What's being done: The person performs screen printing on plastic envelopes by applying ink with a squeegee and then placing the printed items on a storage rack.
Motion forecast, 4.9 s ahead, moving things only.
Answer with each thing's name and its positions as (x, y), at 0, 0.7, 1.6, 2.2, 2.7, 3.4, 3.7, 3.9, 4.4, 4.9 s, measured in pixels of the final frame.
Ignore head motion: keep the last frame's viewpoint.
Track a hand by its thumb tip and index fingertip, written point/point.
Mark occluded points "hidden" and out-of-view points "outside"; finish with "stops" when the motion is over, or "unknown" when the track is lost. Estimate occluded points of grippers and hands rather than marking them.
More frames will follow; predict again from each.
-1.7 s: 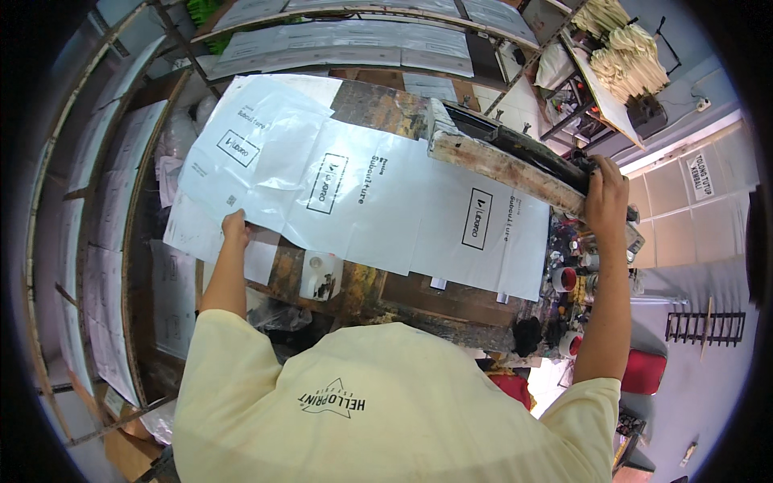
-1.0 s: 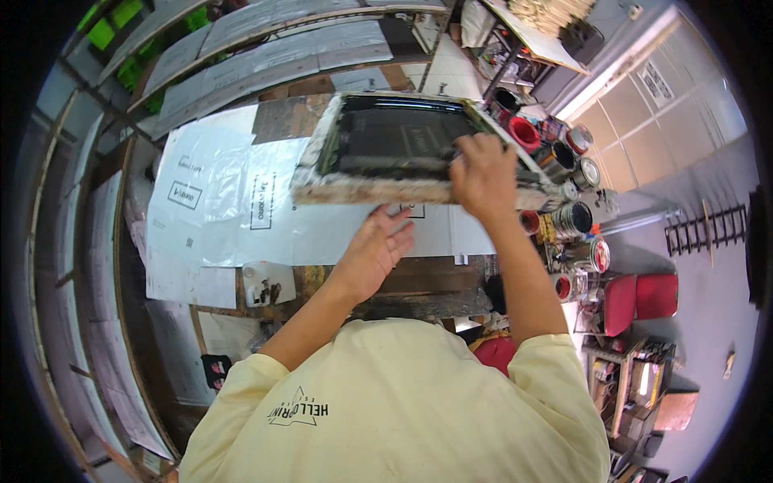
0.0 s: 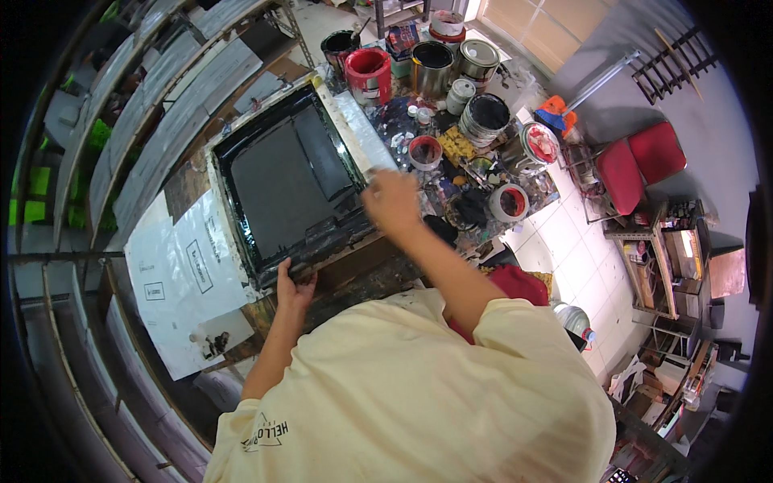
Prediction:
small cup of red ink: (424, 152) (397, 265) hidden hidden hidden hidden hidden hidden hidden hidden
left hand: (288, 258)/(295, 259) (286, 256)/(294, 259) (286, 262)/(303, 259) (305, 371)/(332, 371) (339, 376)/(355, 381) (306, 358)/(306, 365) (310, 361)/(307, 367) (312, 354)/(308, 360) (302, 363)/(303, 366) (305, 374)/(310, 373)
right hand: (369, 194)/(372, 181) (404, 287)/(407, 279) (371, 280)/(360, 263) (290, 338)/(283, 330) (292, 314)/(286, 308) (297, 320)/(285, 312) (300, 318)/(287, 301) (298, 324)/(288, 301) (302, 321)/(284, 305) (297, 321)/(281, 310)

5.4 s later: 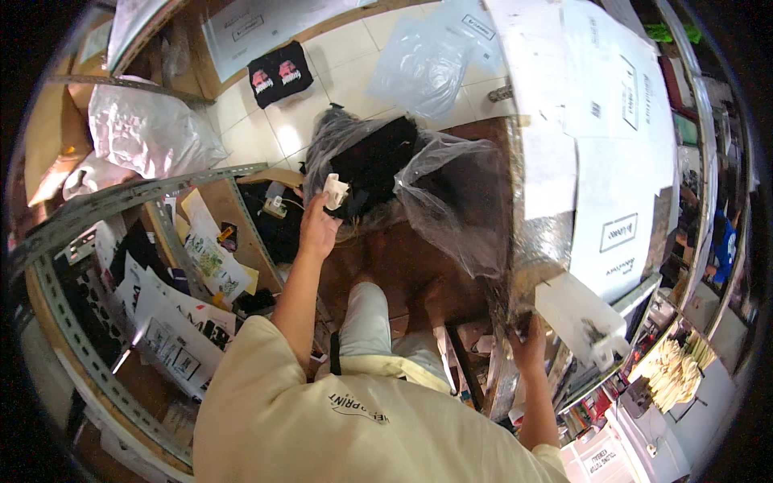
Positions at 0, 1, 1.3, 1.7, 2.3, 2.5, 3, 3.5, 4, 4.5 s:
black rag: (335, 210) (482, 355) (519, 372) (532, 380) (543, 388) (541, 382) (550, 377) (536, 385) (538, 405) (544, 411)
beige cloth scrap: (335, 191) (437, 278) (505, 332) (538, 376) (564, 369) (539, 369) (527, 296) (559, 256) (573, 445) (561, 401)
left hand: (323, 194)/(328, 188) (422, 288)/(449, 284) (500, 338)/(512, 336) (540, 380)/(539, 377) (569, 377)/(561, 372) (546, 385)/(535, 374) (527, 314)/(537, 306) (565, 265)/(552, 258) (571, 449)/(558, 445) (558, 406)/(552, 396)
right hand: (510, 331)/(523, 316) (518, 379)/(517, 365) (533, 380)/(539, 367) (527, 385)/(537, 374) (541, 394)/(554, 380) (539, 388)/(551, 374) (548, 383)/(562, 366) (535, 394)/(548, 379) (535, 412)/(547, 401) (541, 415)/(554, 405)

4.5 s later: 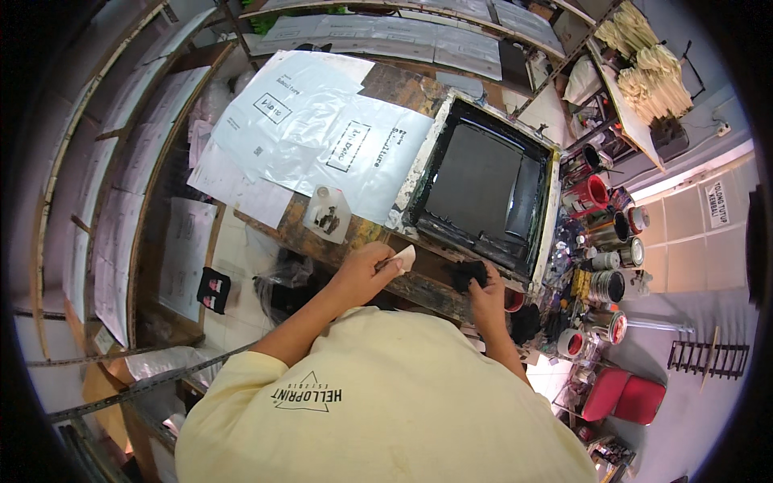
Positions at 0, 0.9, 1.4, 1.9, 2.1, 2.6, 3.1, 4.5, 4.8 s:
black rag: (467, 275) (399, 208) (371, 194) (359, 181) (331, 179) (325, 193) (336, 190) (349, 214) (347, 213)
beige cloth scrap: (403, 258) (378, 266) stops
translucent plastic solvent bottle: (326, 214) (324, 214) (321, 214) (325, 215) (325, 214) (320, 219) (321, 215) (306, 219) (304, 215)
left hand: (398, 264)/(392, 265) (340, 225)/(304, 209) (332, 230)/(305, 208) (340, 232)/(310, 211) (338, 232)/(310, 211) (337, 229)/(313, 214) (328, 230)/(301, 206) (308, 229)/(300, 188) (306, 230)/(299, 188)
right hand: (468, 281)/(470, 261) (402, 213)/(399, 195) (376, 199)/(367, 182) (364, 180)/(361, 171) (339, 186)/(332, 175) (342, 214)/(325, 194) (351, 204)/(338, 185) (352, 210)/(344, 209) (351, 211)/(345, 210)

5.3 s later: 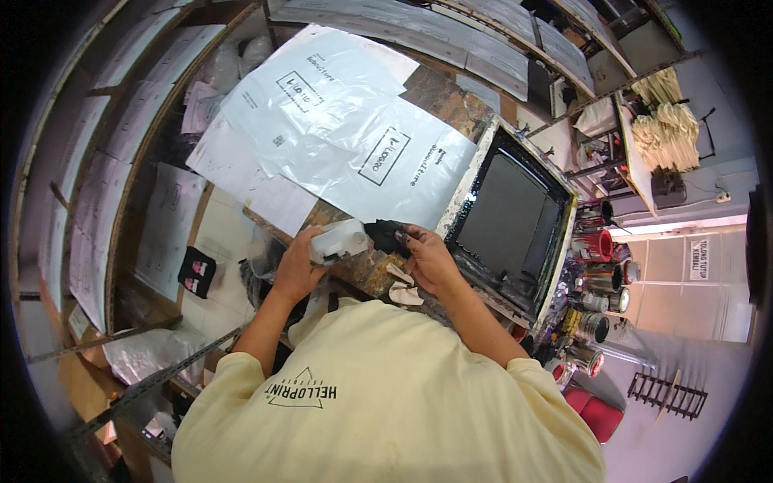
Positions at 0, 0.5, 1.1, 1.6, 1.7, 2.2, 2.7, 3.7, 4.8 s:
black rag: (386, 237) (458, 212) (426, 167) (413, 182) (422, 166) (412, 184) (410, 190) (427, 177) (416, 188)
translucent plastic solvent bottle: (338, 243) (317, 242) stops
left hand: (330, 265)/(318, 229) (314, 270)/(284, 263) (415, 222)/(409, 196) (421, 231)/(412, 202) (421, 231)/(412, 202) (422, 231)/(411, 202) (421, 231)/(411, 203) (420, 232)/(396, 212) (420, 232)/(395, 210)
right hand: (400, 237)/(393, 231) (468, 213)/(464, 208) (431, 171)/(426, 163) (417, 191)/(414, 189) (424, 175)/(421, 174) (418, 191)/(412, 188) (415, 196)/(411, 195) (431, 178)/(427, 180) (421, 194)/(417, 192)

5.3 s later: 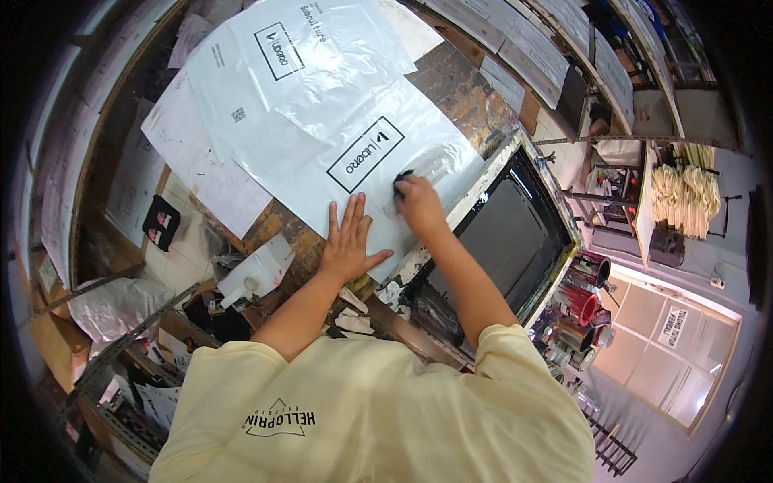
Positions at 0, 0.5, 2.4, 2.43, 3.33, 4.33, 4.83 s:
black rag: (402, 182) (383, 213) hidden hidden hidden hidden hidden
beige cloth scrap: (353, 321) (353, 321) (346, 314) (348, 313) (342, 280) (305, 312) (325, 296)
translucent plastic solvent bottle: (256, 272) (256, 272) (256, 272) (256, 272) (255, 270) (265, 325) (271, 328)
left hand: (390, 252)/(366, 219) (388, 253)/(364, 216) (283, 341)/(279, 328) (285, 340)/(281, 328) (273, 278)/(230, 243) (280, 333)/(242, 294) (283, 329)/(252, 293)
right hand: (400, 197)/(398, 187) (387, 219)/(383, 214) (351, 329)/(351, 299) (354, 327)/(352, 297) (345, 273)/(344, 260) (317, 310)/(307, 291) (333, 286)/(318, 278)

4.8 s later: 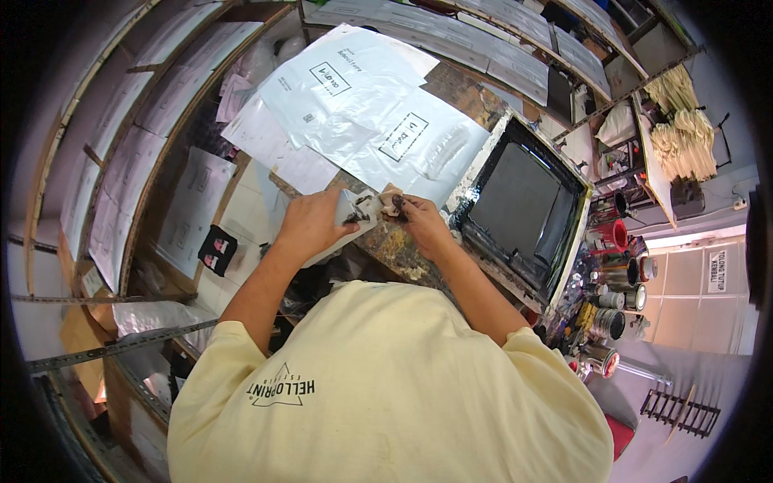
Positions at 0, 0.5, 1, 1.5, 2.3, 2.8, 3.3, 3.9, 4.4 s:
beige cloth scrap: (390, 202) (393, 206) (408, 187) (433, 153) (444, 141) (440, 144) (443, 155) (453, 148) (436, 187)
translucent plastic solvent bottle: (348, 220) (353, 215) (350, 191) (332, 191) stops
left hand: (357, 229)/(333, 201) (354, 227)/(338, 198) (357, 205)/(334, 186) (341, 237)/(319, 240) (416, 213)/(378, 179) unknown
right hand: (395, 197)/(382, 200) (399, 198)/(384, 202) (423, 182)/(409, 180) (434, 158)/(430, 155) (446, 142)/(446, 143) (444, 146)/(442, 146) (447, 157)/(448, 158) (456, 152)/(459, 154) (443, 184)/(445, 187)

